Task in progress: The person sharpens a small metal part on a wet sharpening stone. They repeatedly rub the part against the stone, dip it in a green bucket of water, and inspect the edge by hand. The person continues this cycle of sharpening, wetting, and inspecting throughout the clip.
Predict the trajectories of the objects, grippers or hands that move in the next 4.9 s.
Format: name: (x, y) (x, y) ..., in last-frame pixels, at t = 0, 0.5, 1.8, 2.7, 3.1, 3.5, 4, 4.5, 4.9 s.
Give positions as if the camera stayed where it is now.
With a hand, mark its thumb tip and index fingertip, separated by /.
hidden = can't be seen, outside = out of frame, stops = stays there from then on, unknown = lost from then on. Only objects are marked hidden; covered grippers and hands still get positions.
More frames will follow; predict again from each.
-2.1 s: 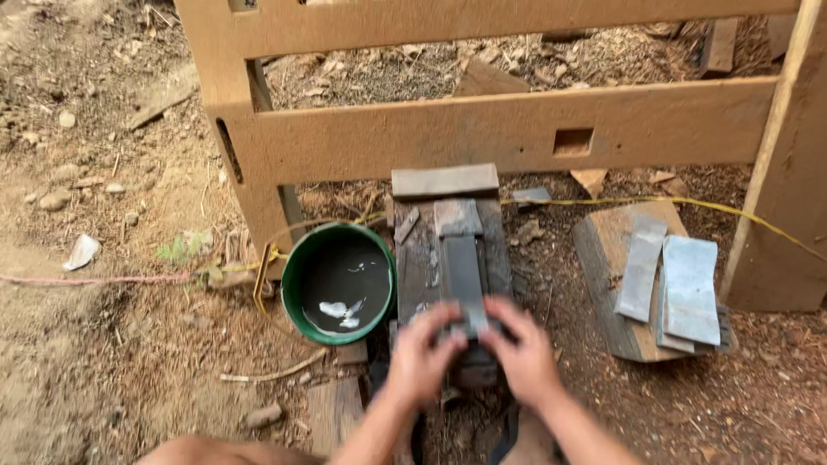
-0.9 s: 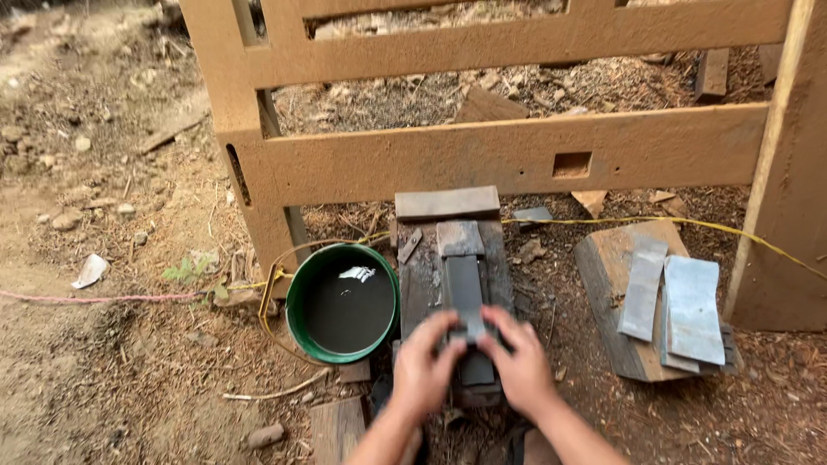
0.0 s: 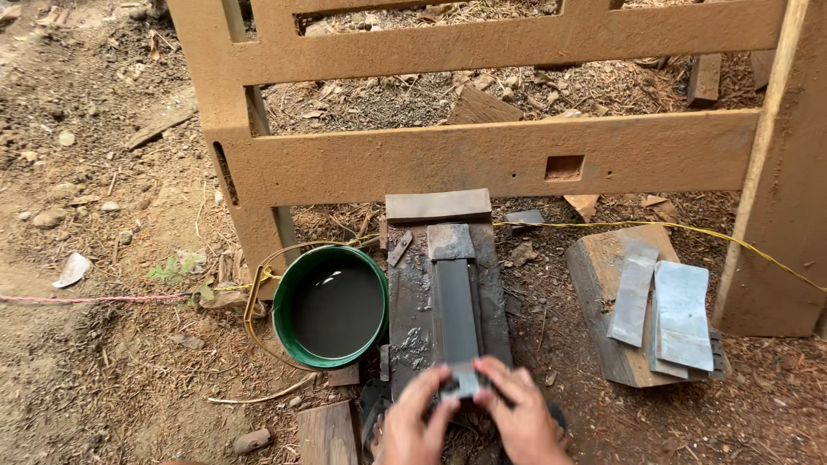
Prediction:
small metal blade-holder jig with wing nuts: (463, 384) (463, 366) (459, 300) (463, 282) (458, 281) (460, 276) (461, 322) (463, 377) (466, 378)
left hand: (451, 371)/(444, 341) (450, 363)/(441, 334) (448, 327)/(444, 301) (452, 319)/(447, 295) (449, 320)/(443, 296) (447, 314)/(443, 290) (448, 340)/(442, 312) (451, 365)/(444, 337) (452, 365)/(445, 338)
right hand: (471, 362)/(469, 333) (468, 347)/(466, 319) (472, 319)/(475, 293) (474, 315)/(480, 291) (471, 314)/(477, 289) (468, 308)/(475, 284) (465, 334)/(472, 308) (469, 352)/(470, 324) (470, 351)/(470, 324)

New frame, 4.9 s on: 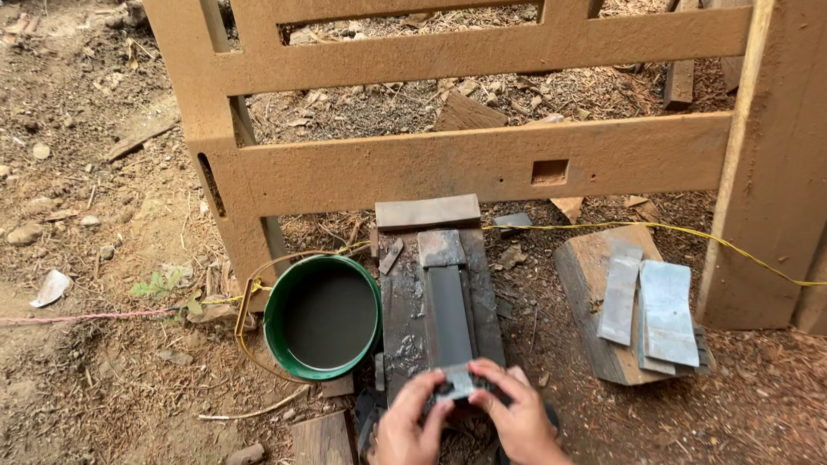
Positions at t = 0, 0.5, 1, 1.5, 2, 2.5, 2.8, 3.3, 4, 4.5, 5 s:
small metal blade-holder jig with wing nuts: (459, 384) (455, 358) (445, 292) (445, 289) (451, 348) (460, 380) (454, 318) (463, 379) (452, 307) (461, 369) (461, 372)
left hand: (444, 372)/(437, 345) (443, 361)/(434, 333) (435, 334)/(429, 310) (434, 323)/(426, 300) (441, 357)/(432, 332) (446, 364)/(436, 337) (447, 341)/(437, 317) (451, 360)/(443, 334) (444, 336)/(435, 312) (450, 366)/(441, 343) (450, 362)/(439, 339)
right hand: (462, 357)/(462, 329) (462, 349)/(462, 323) (461, 320)/(457, 296) (458, 314)/(457, 293) (455, 342)/(456, 317) (458, 359)/(461, 328) (465, 333)/(469, 307) (463, 355)/(468, 325) (462, 328)/(466, 304) (464, 348)/(470, 320) (464, 352)/(461, 323)

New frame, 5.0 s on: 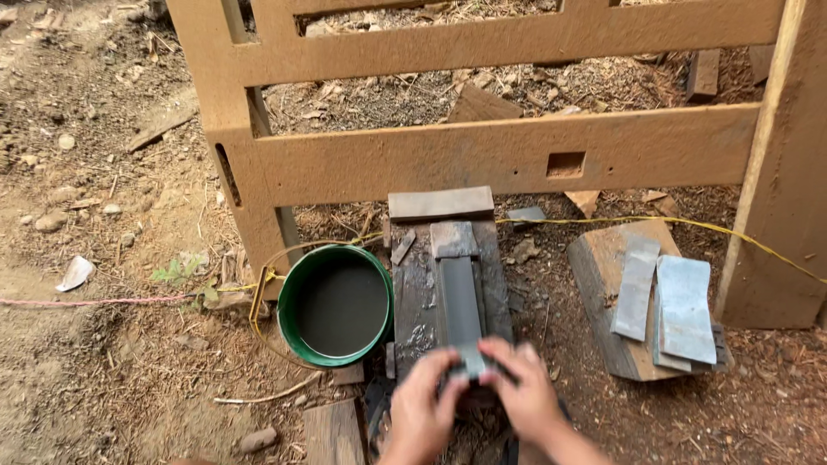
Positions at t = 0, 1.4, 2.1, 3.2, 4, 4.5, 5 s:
small metal blade-holder jig with wing nuts: (472, 364) (457, 276) (467, 355) (493, 375) (462, 393) (342, 285) (342, 296)
left hand: (461, 354)/(451, 331) (449, 319)/(439, 299) (460, 348)/(447, 323) (475, 406)/(464, 380) (457, 407)/(447, 377) (347, 292)/(334, 283) (345, 305)/(334, 286)
right hand: (475, 345)/(472, 315) (468, 301)/(467, 279) (473, 348)/(474, 321) (508, 404)/(516, 371) (533, 460)/(537, 435) (606, 409)/(593, 374) (599, 413)/(570, 382)

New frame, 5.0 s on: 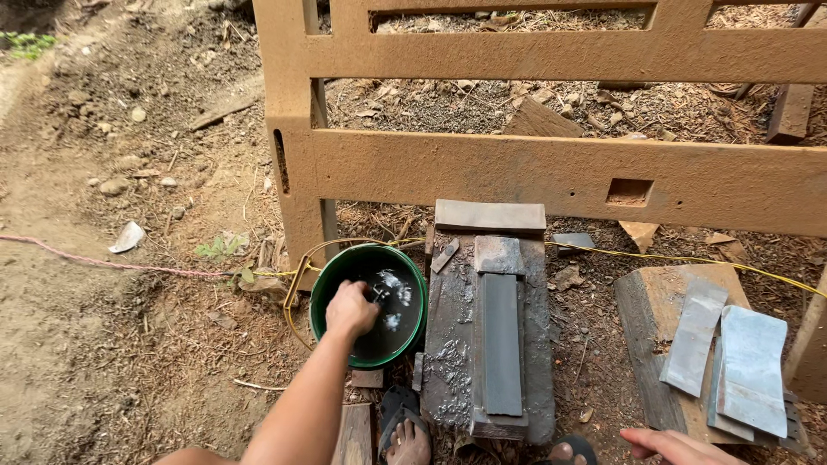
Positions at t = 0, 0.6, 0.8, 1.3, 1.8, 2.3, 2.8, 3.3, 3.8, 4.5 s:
small metal blade-holder jig with wing nuts: (375, 296) (358, 257) (354, 246) (374, 299) (487, 405) (519, 454) outside outside outside outside
left hand: (377, 305)/(367, 285) (353, 271)/(346, 250) (351, 257)/(343, 236) (371, 303)/(366, 290) (484, 421)/(461, 388) outside/(494, 451) (489, 451)/(521, 463) (471, 439)/outside (478, 452)/outside (488, 436)/outside
right hand: outside/(606, 426) outside/(621, 429) outside/(626, 429) outside/(634, 436) (539, 454)/(522, 461) (560, 453)/(536, 461) outside outside outside outside/(518, 464)

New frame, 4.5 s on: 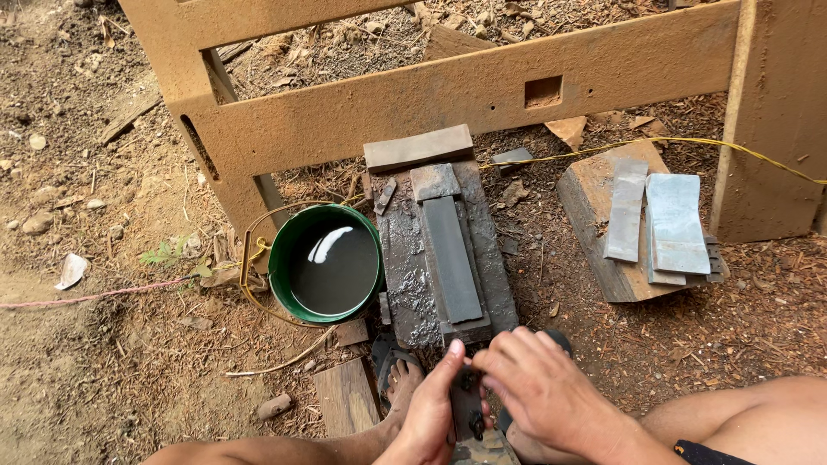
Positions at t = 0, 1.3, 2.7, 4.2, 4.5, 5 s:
small metal blade-holder jig with wing nuts: (470, 398) (462, 387) (464, 418) (429, 366) (435, 370) (435, 369)
left hand: (454, 347)/(477, 370) (441, 344)/(463, 356) (459, 367)/(475, 383) (404, 324)/(425, 333) (410, 325)/(430, 336) (412, 324)/(431, 334)
right hand: (481, 386)/(478, 359) (483, 399)/(472, 369) (468, 453)/(491, 430) (472, 420)/(456, 372) (469, 420)/(454, 384) (472, 423)/(452, 377)

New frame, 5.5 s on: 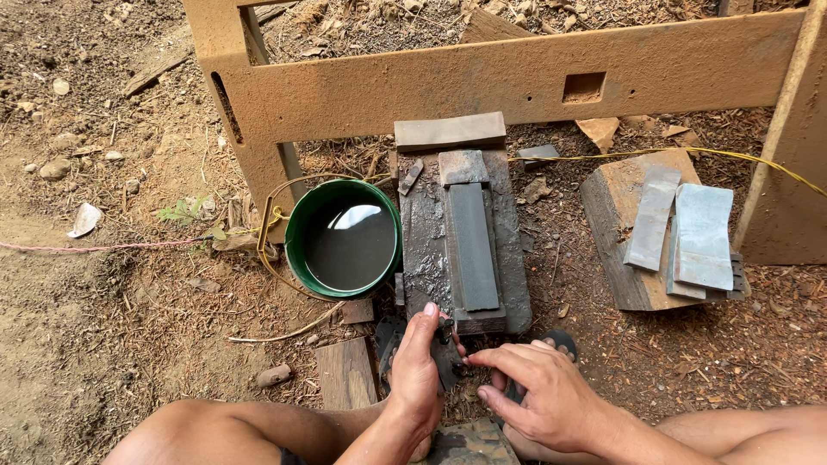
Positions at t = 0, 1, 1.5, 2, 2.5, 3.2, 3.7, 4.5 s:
small metal blade-holder jig with wing nuts: (447, 355) (490, 349) (478, 341) (486, 342) (495, 339) (495, 340) (491, 339) (495, 347)
small slotted metal blade: hidden (511, 347) (544, 313) (543, 336) (556, 323) (555, 324) (560, 312) hidden
left hand: (426, 307)/(444, 318) (482, 355)/(474, 312) (473, 345)/(473, 311) (486, 351)/(473, 318) (479, 343)/(471, 312) (480, 343)/(476, 305) (480, 343)/(472, 315) (493, 357)/(477, 328)
right hand: (485, 396)/(474, 363) (509, 343)/(507, 344) (545, 313)/(538, 315) (503, 351)/(509, 349) (522, 329)/(523, 333) (517, 329)/(520, 334) (520, 330)/(539, 315) (513, 347)/(505, 329)

